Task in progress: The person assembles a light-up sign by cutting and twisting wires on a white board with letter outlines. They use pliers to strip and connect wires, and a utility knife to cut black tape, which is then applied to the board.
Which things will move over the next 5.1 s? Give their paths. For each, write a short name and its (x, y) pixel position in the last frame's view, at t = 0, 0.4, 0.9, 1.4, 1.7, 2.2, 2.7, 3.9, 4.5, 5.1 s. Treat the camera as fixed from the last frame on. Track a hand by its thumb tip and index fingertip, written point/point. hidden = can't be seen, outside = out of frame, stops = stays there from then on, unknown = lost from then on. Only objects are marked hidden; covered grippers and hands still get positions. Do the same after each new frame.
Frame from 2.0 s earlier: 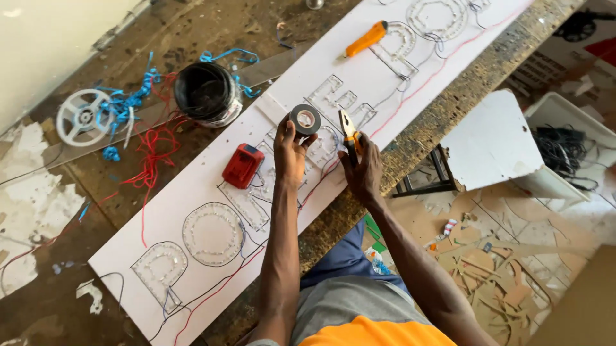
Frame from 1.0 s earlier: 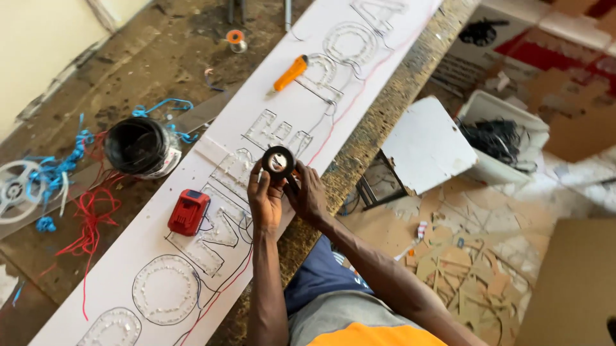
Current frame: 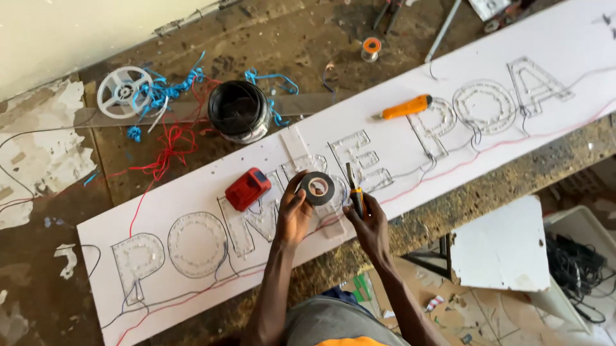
black electrical tape roll: (318, 187) (310, 167) (324, 193) (394, 207) (394, 215) (372, 239) (317, 259) (317, 297) (330, 304) (335, 304)
orange and black pliers: (355, 192) (330, 108) (317, 106) stops
left hand: (302, 190)/(304, 172) (295, 166)/(297, 152) (306, 192)/(303, 181) (401, 215)/(382, 201) (401, 231)/(380, 215) (371, 250)/(352, 236) (318, 258)/(309, 245) (318, 318)/(307, 297) (328, 326)/(330, 318) (324, 319)/(330, 313)
right hand: (344, 209)/(358, 195) (326, 125)/(339, 107) (332, 187)/(323, 178) (396, 208)/(381, 193) (400, 215)/(379, 196) (377, 248)/(379, 229) (339, 283)/(329, 264) (317, 285)/(303, 268) (323, 289)/(305, 279) (330, 294)/(314, 283)

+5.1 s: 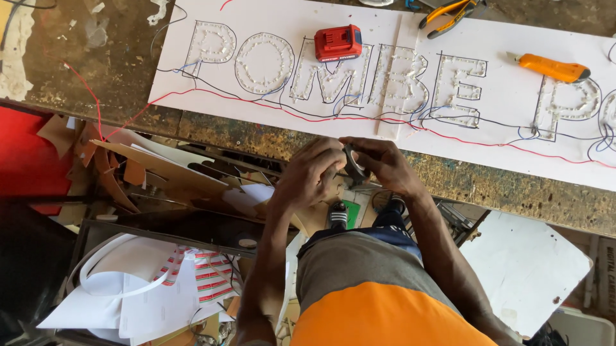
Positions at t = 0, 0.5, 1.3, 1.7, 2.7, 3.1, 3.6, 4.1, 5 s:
black electrical tape roll: (353, 164) (356, 160) (365, 158) (361, 157) (412, 157) (457, 183) (490, 154) hidden hidden
orange utility knife: (552, 67) (552, 67) (552, 67) (552, 67) (552, 67) (552, 67) (552, 67) (552, 67) (560, 149)
strip of black tape: hidden hidden hidden hidden (379, 135) (416, 142) (437, 130) hidden hidden
left hand: (339, 160)/(347, 163) (330, 142)/(332, 143) (329, 150)/(346, 145) (344, 148)/(344, 144) (355, 122)/(357, 121) (386, 116)/(386, 120) (400, 102)/(400, 106) (547, 105)/(543, 109) (568, 65)/(563, 76)
right hand: (352, 158)/(344, 143) (358, 158)/(351, 140) (363, 165)/(364, 150) (365, 166)/(363, 154) (402, 167)/(411, 145) (455, 187)/(448, 168) (492, 157)/(478, 143) (522, 95)/(536, 73) (545, 161)/(558, 140)

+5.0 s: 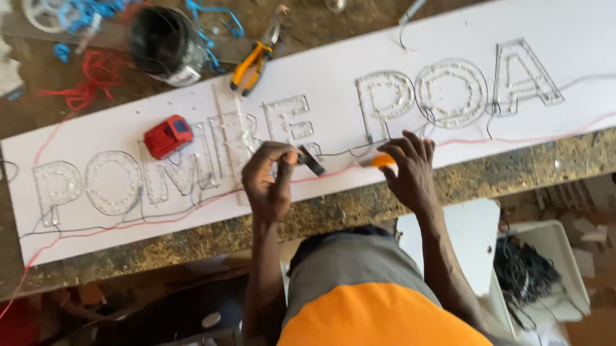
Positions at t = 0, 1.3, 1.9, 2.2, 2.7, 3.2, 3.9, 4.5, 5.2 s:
black electrical tape roll: hidden (302, 83) (296, 76) (356, 90) (374, 9) (384, 52) (471, 39) (480, 23) (466, 22)
orange utility knife: (383, 160) (396, 152) stops
strip of black tape: hidden (276, 68) (250, 76) (248, 93) (297, 37) (261, 71) (290, 76) (350, 58) (344, 60)
left hand: (289, 151)/(298, 154) (254, 51)/(258, 54) (210, 52)/(216, 57) (134, 88)/(144, 91) (228, 56)/(233, 58) (140, 55)/(143, 56) (120, 110)/(124, 107) (241, 89)/(236, 87) (239, 93)/(206, 86)
right hand: (382, 170)/(380, 150) (295, 89)/(298, 73) (318, 84)/(289, 66) (341, 101)/(338, 88) (367, 16)/(369, 2) (419, 49)/(360, 43) (454, 51)/(458, 53) (462, 26)/(468, 23) (449, 23)/(456, 20)

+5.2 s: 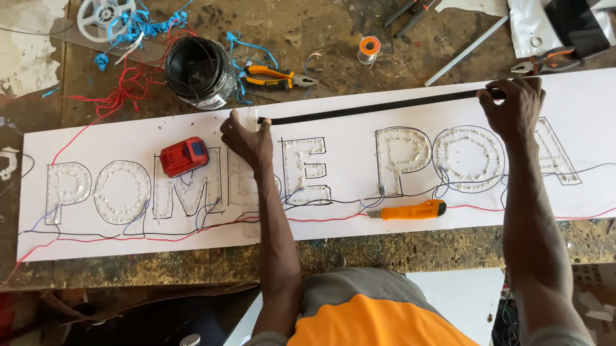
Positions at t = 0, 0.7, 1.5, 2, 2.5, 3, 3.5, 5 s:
black electrical tape roll: (497, 93) (492, 92) (487, 92) (476, 93) (488, 88) stops
orange utility knife: (411, 210) (411, 210) (411, 210) (411, 210) (411, 210) (396, 197) (324, 148) (357, 176)
strip of black tape: (372, 108) (371, 105) (359, 108) (355, 112) (363, 112) stops
left hand: (265, 122)/(235, 112) (309, 129)/(280, 114) (459, 124)/(427, 93) (487, 128)/(471, 93) (377, 144)/(360, 120) (294, 135)/(269, 122) (307, 143)/(290, 127) (348, 168)/(346, 155)
right hand: (480, 91)/(487, 89) (476, 88)/(481, 88) (472, 91)/(480, 87) (471, 90)/(476, 90) (420, 215)/(414, 195) (392, 214)/(389, 196) (324, 146)/(319, 123) (360, 176)/(359, 150)

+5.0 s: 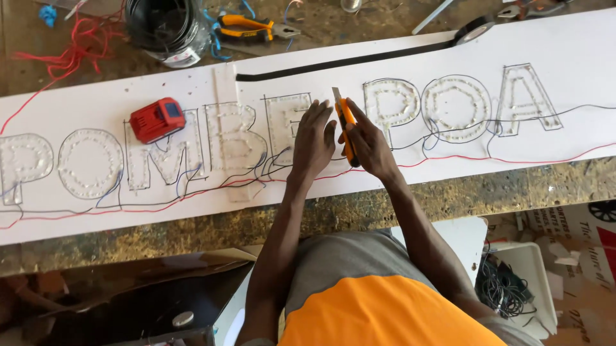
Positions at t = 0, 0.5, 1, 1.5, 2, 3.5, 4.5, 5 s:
black electrical tape roll: (474, 31) (474, 31) (474, 31) (474, 31) (474, 31) (476, 30) (352, 103) (346, 121)
orange utility knife: (346, 128) (354, 81) (362, 95) (409, 80) (409, 90) (480, 96) (425, 127) (505, 135)
left hand: (336, 123)/(334, 110) (348, 98)/(329, 76) (349, 100)/(332, 77) (399, 97)/(385, 69) (396, 98)/(385, 70) (474, 46)/(459, 8) (345, 97)/(353, 102) (337, 115)/(346, 119)
right hand: (350, 126)/(347, 100) (356, 89)/(352, 67) (369, 105)/(363, 86) (409, 89)/(414, 59) (415, 92)/(406, 69) (478, 93)/(492, 78) (422, 129)/(437, 116) (494, 130)/(500, 117)

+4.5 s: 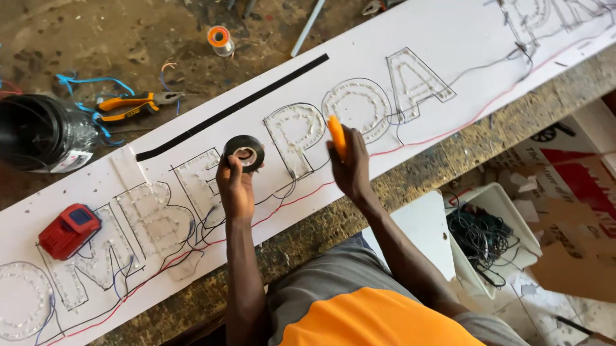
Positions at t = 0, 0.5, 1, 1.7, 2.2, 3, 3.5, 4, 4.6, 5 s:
black electrical tape roll: (244, 154) (246, 172) (221, 191) (148, 249) (143, 259) (107, 314) (111, 323) (127, 310) (124, 304) (204, 213)
orange utility knife: (337, 136) (401, 127) (340, 140) (257, 197) (221, 219) (198, 233) (195, 227) (186, 219) (188, 209) (249, 155)
left hand: (233, 151)/(247, 149) (235, 169)/(248, 167) (209, 196)/(224, 185) (138, 254)/(146, 242) (130, 262)/(147, 240) (101, 322)/(105, 303) (105, 334)/(107, 315) (118, 322)/(125, 295) (117, 317)/(120, 284) (212, 210)/(220, 203)
right hand: (329, 143)/(337, 127) (382, 131)/(385, 115) (328, 148)/(330, 126) (244, 206)/(239, 192) (210, 231)/(204, 217) (211, 231)/(200, 231) (202, 229)/(192, 226) (192, 232)/(188, 226) (190, 226)/(192, 223) (256, 169)/(249, 148)

